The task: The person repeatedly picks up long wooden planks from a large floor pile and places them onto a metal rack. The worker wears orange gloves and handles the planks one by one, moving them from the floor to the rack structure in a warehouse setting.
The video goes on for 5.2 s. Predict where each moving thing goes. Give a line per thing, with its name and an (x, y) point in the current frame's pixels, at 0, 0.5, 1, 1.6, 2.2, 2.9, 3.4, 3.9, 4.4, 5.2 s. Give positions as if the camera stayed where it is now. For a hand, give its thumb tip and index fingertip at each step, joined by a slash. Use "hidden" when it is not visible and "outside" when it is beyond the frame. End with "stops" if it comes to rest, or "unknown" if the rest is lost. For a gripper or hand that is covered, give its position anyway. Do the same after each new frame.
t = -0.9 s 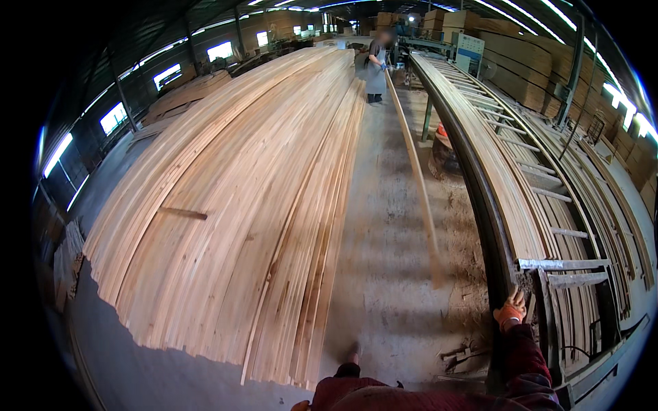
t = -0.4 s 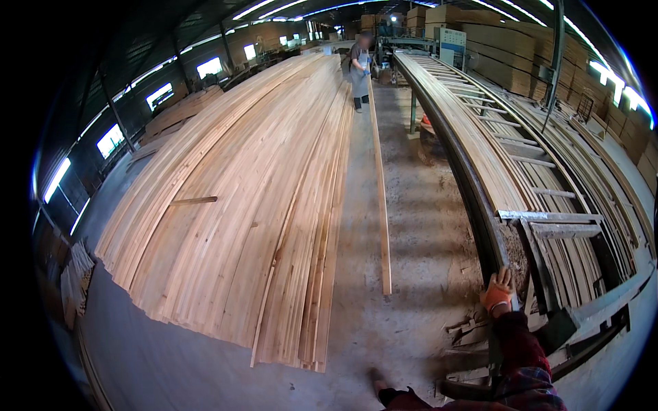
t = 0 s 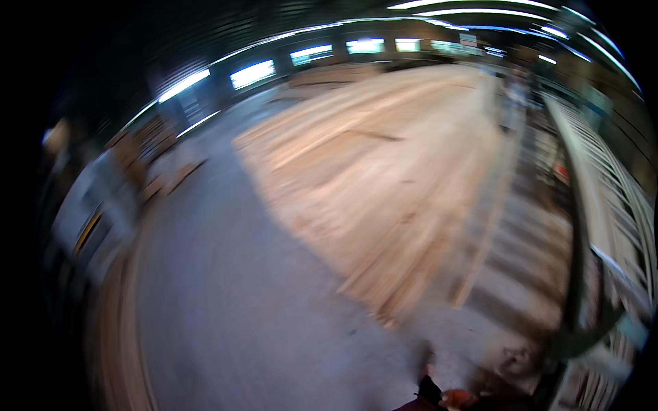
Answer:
left hand: outside outside (228, 398)/(234, 398) (193, 399)/(199, 400) (193, 399)/(199, 402) (139, 363)/(144, 369) (132, 343)/(136, 346) (125, 319)/(127, 321) (119, 295)/(120, 295) (131, 238)/(132, 240)
right hand: (438, 400)/(442, 395) (417, 386)/(419, 387) (333, 402)/(343, 398) (305, 391)/(315, 388) (246, 337)/(254, 338) (184, 307)/(188, 308) (167, 305)/(173, 306) (139, 275)/(143, 277) (135, 274)/(138, 276) (145, 236)/(147, 238)

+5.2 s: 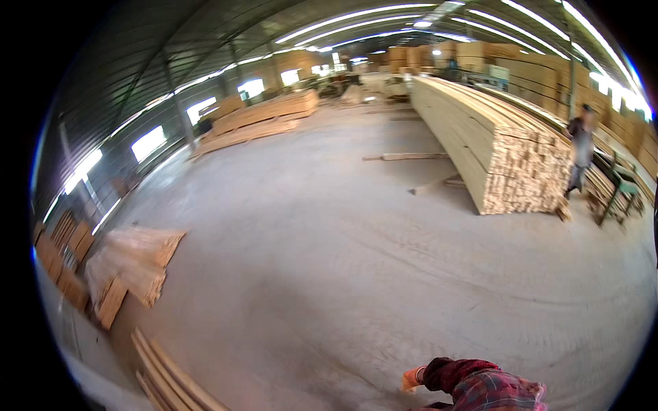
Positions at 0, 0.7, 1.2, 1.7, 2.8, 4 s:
left hand: outside (171, 303)/(169, 303) (184, 289)/(187, 292) (183, 291)/(187, 295) (172, 237)/(174, 239) (198, 216)/(199, 219)
right hand: (410, 388)/(416, 386) (321, 311)/(323, 315) (249, 261)/(254, 266) (240, 243)/(244, 245) (214, 213)/(216, 215) (190, 210)/(191, 210)

